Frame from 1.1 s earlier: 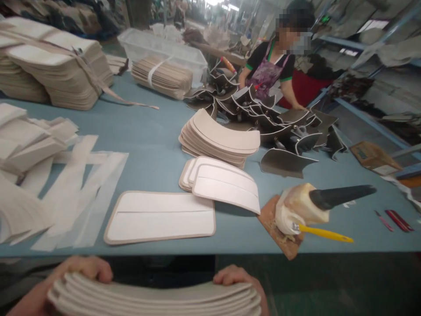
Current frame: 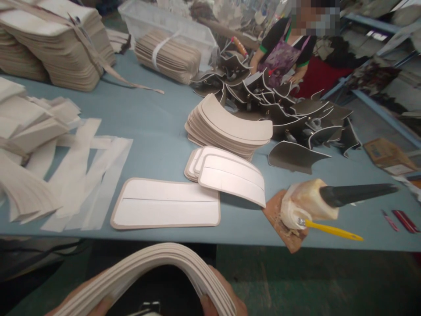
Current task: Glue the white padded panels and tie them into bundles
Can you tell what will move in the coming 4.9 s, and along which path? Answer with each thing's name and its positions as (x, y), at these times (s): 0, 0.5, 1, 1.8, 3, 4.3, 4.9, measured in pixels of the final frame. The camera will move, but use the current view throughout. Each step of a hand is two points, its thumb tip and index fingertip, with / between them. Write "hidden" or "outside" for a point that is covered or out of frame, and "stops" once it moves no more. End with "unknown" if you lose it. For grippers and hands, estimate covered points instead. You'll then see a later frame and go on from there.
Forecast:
stack of white padded panels: hidden hidden (190, 175) (176, 184) (131, 122) (142, 86) (203, 139)

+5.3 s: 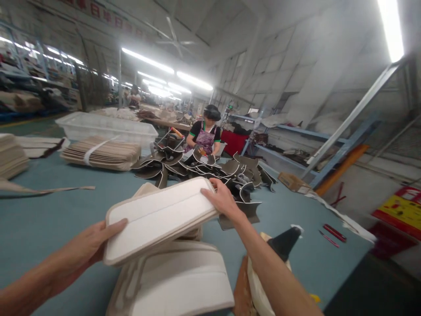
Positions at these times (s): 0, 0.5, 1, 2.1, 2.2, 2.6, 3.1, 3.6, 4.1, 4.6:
stack of white padded panels: (162, 218) (159, 218) (165, 192) (168, 197) stops
stack of white padded panels: (174, 281) (174, 281) (174, 281) (174, 281) (174, 281) (174, 281) (169, 279) (170, 272) (178, 278) (180, 283)
left hand: (132, 220)/(132, 227) (142, 230)/(139, 232) unknown
right hand: (202, 191)/(207, 182) (182, 187)/(185, 184) (198, 181)/(205, 184) (208, 188)/(216, 186) (217, 205)/(222, 201) (207, 253)/(213, 238) (188, 264)/(199, 243) (192, 262)/(206, 241) (194, 263)/(200, 246) (191, 271)/(204, 264)

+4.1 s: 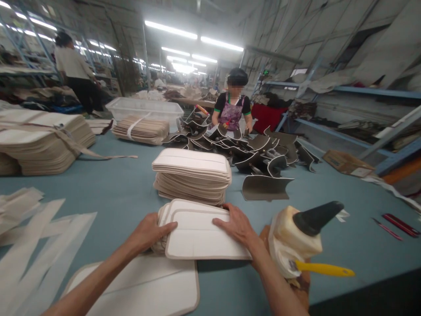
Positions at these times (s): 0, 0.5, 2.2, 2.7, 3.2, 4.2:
stack of white padded panels: (203, 229) (204, 233) (198, 242) (204, 236) (200, 234) (195, 229)
left hand: (177, 222)/(165, 224) (176, 225)/(165, 225) (167, 238)/(166, 218) (175, 237)/(169, 215) (176, 231)/(165, 222) (164, 221)/(158, 214)
right hand: (215, 219)/(221, 208) (212, 224)/(225, 222) (254, 228)/(239, 216) (247, 227)/(234, 214) (244, 235)/(241, 217) (230, 232)/(231, 228)

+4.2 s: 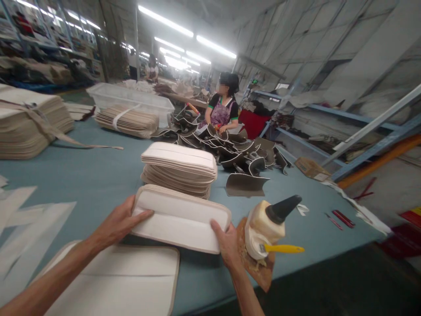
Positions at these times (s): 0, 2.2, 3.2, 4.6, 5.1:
stack of white padded panels: (181, 219) (164, 223) (163, 221) (169, 217) (177, 217)
right hand: (213, 220)/(214, 218) (194, 230)/(202, 227) (199, 222)/(203, 220) (204, 211)/(204, 216) (209, 214)/(217, 211)

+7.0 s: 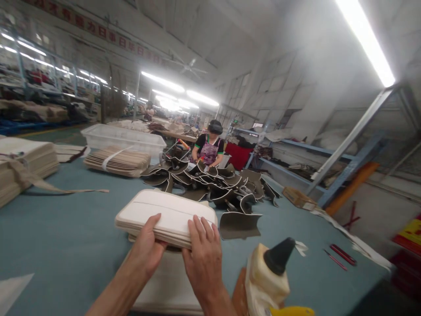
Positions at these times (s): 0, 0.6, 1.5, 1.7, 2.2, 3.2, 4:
stack of white padded panels: (167, 217) (134, 291) outside outside outside outside (177, 280)
left hand: (162, 215)/(160, 207) (115, 285)/(118, 261) outside outside outside outside (142, 250)/(136, 256)
right hand: (189, 245)/(189, 224) (195, 289)/(190, 273) outside outside outside outside (213, 257)/(216, 263)

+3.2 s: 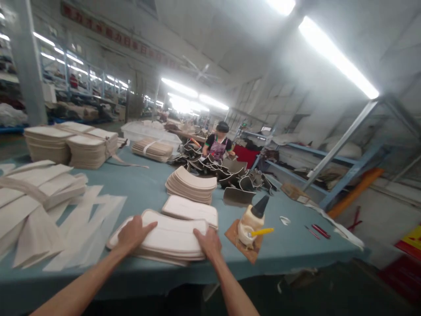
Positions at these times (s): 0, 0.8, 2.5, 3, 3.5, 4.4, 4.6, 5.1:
stack of white padded panels: (171, 234) (203, 195) (194, 190) stops
stack of curved beige panels: (192, 181) (192, 181) (192, 181) (195, 177) (198, 174) (179, 160) (159, 167) (137, 177)
left hand: (156, 219)/(143, 224) (181, 188)/(176, 194) (172, 168)/(172, 174) (181, 170)/(177, 174) unknown
right hand: (197, 228)/(204, 233) (219, 199)/(221, 206) unknown

